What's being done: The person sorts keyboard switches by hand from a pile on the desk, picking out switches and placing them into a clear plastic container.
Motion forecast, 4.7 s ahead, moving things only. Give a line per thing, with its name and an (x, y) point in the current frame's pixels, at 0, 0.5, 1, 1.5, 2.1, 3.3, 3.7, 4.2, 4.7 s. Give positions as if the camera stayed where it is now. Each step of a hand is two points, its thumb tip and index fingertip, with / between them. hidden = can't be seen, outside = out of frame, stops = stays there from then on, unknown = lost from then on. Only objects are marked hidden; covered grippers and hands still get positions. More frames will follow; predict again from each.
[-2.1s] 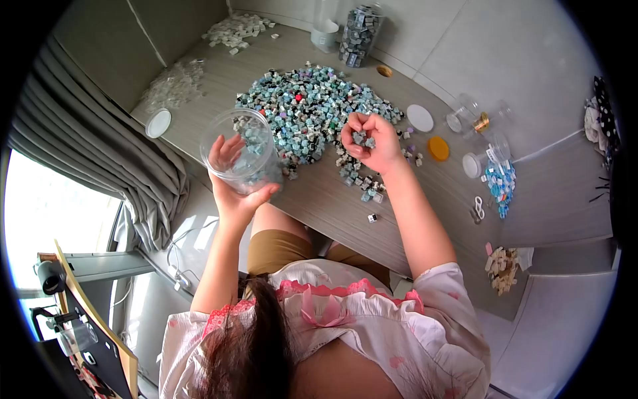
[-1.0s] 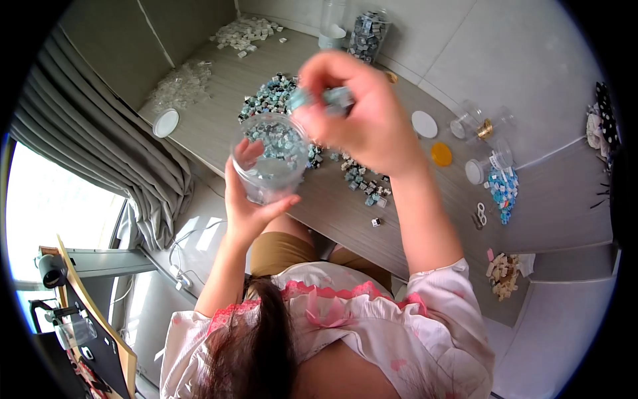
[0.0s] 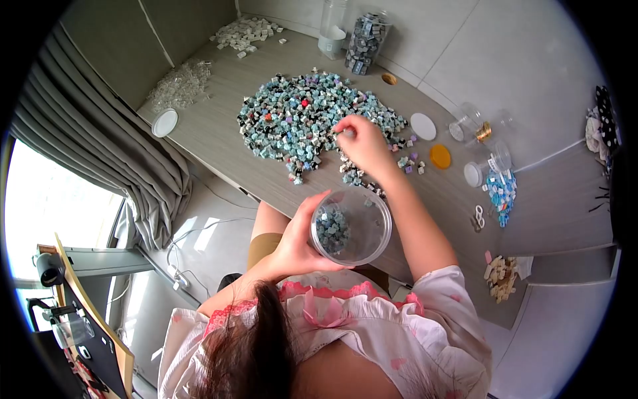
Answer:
clear plastic jar: (349, 226) (355, 224) (357, 224) (358, 222) (368, 191) (359, 188) stops
handful of light blue switches: hidden hidden (364, 134) (366, 132) (368, 129) hidden (356, 123) (310, 143) (331, 122)
left hand: (347, 267)/(328, 192) (352, 264)/(332, 190) (352, 264)/(332, 189) (353, 263)/(332, 189) (340, 213)/(328, 154) (294, 152)/(290, 141) (297, 152)/(294, 143) (286, 133)/(284, 125) (266, 107)/(276, 111)
right hand: (340, 137)/(338, 132) (331, 150)/(339, 144) (363, 109)/(368, 127) (328, 149)/(336, 143) (363, 110)/(357, 121) (315, 147)/(319, 142) (353, 107)/(346, 118) (309, 153)/(303, 143) (326, 111)/(326, 118)

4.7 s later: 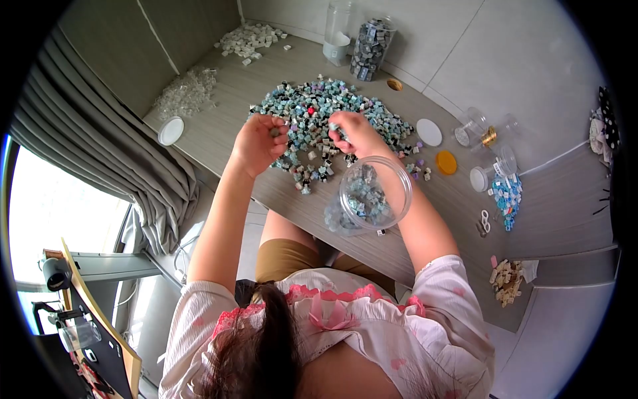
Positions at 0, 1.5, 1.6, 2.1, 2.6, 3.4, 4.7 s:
handful of light blue switches: (338, 131) hidden (332, 121) hidden hidden (443, 129) hidden
handful of light blue switches: (275, 132) (272, 125) (282, 131) (286, 132) (287, 137) hidden hidden
left hand: (273, 116)/(283, 120) (285, 129)/(285, 128) (289, 137)/(290, 131) (292, 142)/(292, 133) (288, 145)/(293, 137) (386, 185)/(405, 175) (284, 135)/(285, 123)
right hand: (332, 120)/(332, 127) (309, 119)/(315, 123) (321, 108)/(325, 121) (304, 129)/(308, 129) (301, 143)/(306, 136) (455, 98)/(443, 123) (316, 126)/(308, 121)

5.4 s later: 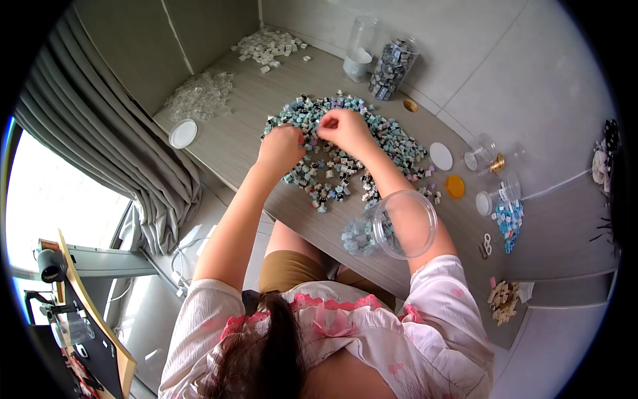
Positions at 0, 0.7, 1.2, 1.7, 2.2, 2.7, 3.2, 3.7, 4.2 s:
handful of light blue switches: hidden (322, 144) (319, 146) (316, 148) (313, 150) (327, 135) (322, 128) (316, 122) (295, 139)
handful of light blue switches: hidden (291, 133) (291, 128) (248, 136) (274, 162) (257, 150) hidden hidden hidden
left hand: (300, 151)/(300, 141) (293, 140)/(296, 127) (301, 132)/(298, 127) (242, 128)/(249, 124) (279, 167)/(278, 157) (267, 151)/(268, 149) (282, 156)/(275, 157) (290, 161)/(283, 157) (279, 156)/(278, 153)
right hand: (319, 131)/(321, 126) (318, 155)/(321, 145) (326, 126)/(321, 135) (312, 130)/(310, 135) (313, 162)/(305, 152) (322, 114)/(316, 134) (294, 148)/(285, 146) (306, 111)/(301, 119) (298, 143)/(290, 136)

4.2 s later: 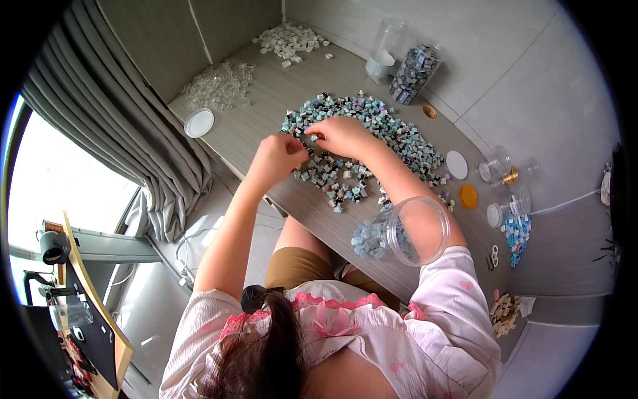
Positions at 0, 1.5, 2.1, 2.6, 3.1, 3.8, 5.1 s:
handful of light blue switches: (315, 137) (377, 152) (333, 161) (340, 156) (391, 134) hidden hidden
handful of light blue switches: hidden (279, 175) (304, 159) (295, 158) (317, 162) (393, 143) hidden
left hand: (299, 153)/(297, 150) (276, 156)/(286, 161) (311, 167)/(307, 159) (295, 142)/(305, 147) (327, 167)/(321, 161) (407, 117)/(410, 125) (342, 203)/(341, 191)
right hand: (319, 141)/(311, 134) (376, 136)/(367, 143) (332, 167)/(327, 159) (337, 164)/(335, 154) (396, 118)/(385, 124) (404, 238)/(413, 231) (384, 192)/(375, 182)

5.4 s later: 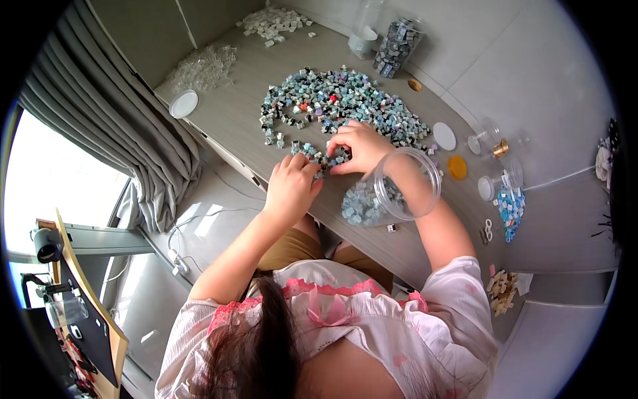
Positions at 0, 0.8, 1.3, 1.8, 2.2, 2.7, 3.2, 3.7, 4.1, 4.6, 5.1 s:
handful of light blue switches: hidden (357, 128) (347, 129) (339, 130) (358, 115) (345, 132) (341, 131) (367, 125) (357, 122) (322, 105) (313, 110)
handful of light blue switches: hidden hidden (296, 148) (289, 138) (283, 129) (279, 141) (293, 141) (280, 148) (270, 158) (266, 144) (262, 132)
left hand: (318, 183)/(316, 170) (315, 169)/(310, 158) (287, 134)/(304, 137) (306, 152)/(312, 141) (282, 120)/(294, 122) (292, 144)/(288, 137) (306, 141)/(302, 141) (277, 131)/(291, 132) (270, 132)/(271, 144) (257, 143)/(253, 132) (265, 137)/(261, 123)
right hand: (337, 173)/(336, 156) (356, 122)/(344, 120) (330, 126)/(331, 129) (335, 140)/(331, 134) (357, 97)/(348, 112) (341, 141)/(342, 132) (344, 130)/(335, 133) (366, 108)/(355, 120) (349, 106)/(333, 104) (308, 117)/(302, 112) (279, 123)/(269, 120)

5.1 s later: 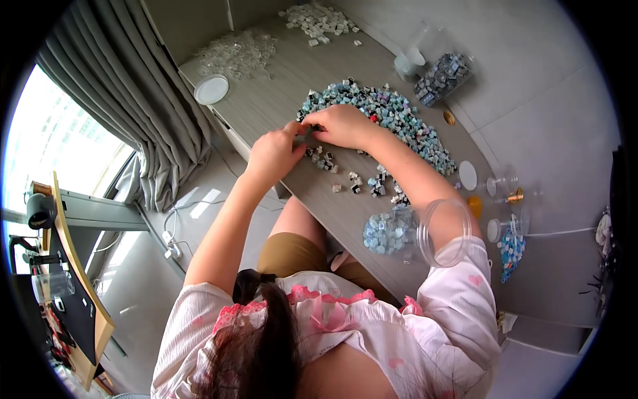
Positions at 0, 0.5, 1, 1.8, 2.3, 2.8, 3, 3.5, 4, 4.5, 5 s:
handful of light blue switches: (359, 131) (351, 137) (323, 157) (366, 145) (359, 136) (354, 128) (387, 125) (455, 160) (476, 209) (507, 245) hidden
handful of light blue switches: (299, 142) (296, 129) (272, 132) (274, 111) (276, 100) hidden hidden hidden hidden hidden (496, 211)
left hand: (301, 147)/(298, 132) (302, 133)/(295, 122) (268, 112)/(277, 116) (314, 106)/(304, 101) (279, 81)/(280, 94) (272, 86)/(274, 98) (261, 84)/(259, 78) (289, 64)/(281, 62) (307, 98)/(304, 100) (333, 79)/(323, 80) (494, 234)/(499, 215)
right hand: (318, 135)/(307, 129) (338, 127)/(331, 132) (322, 170)/(320, 152) (353, 130)/(339, 134) (321, 157)/(323, 148) (331, 133)/(333, 125) (389, 107)/(381, 113) (457, 140)/(448, 130) (481, 188)/(475, 178) (491, 238)/(488, 230) (497, 238)/(493, 240)

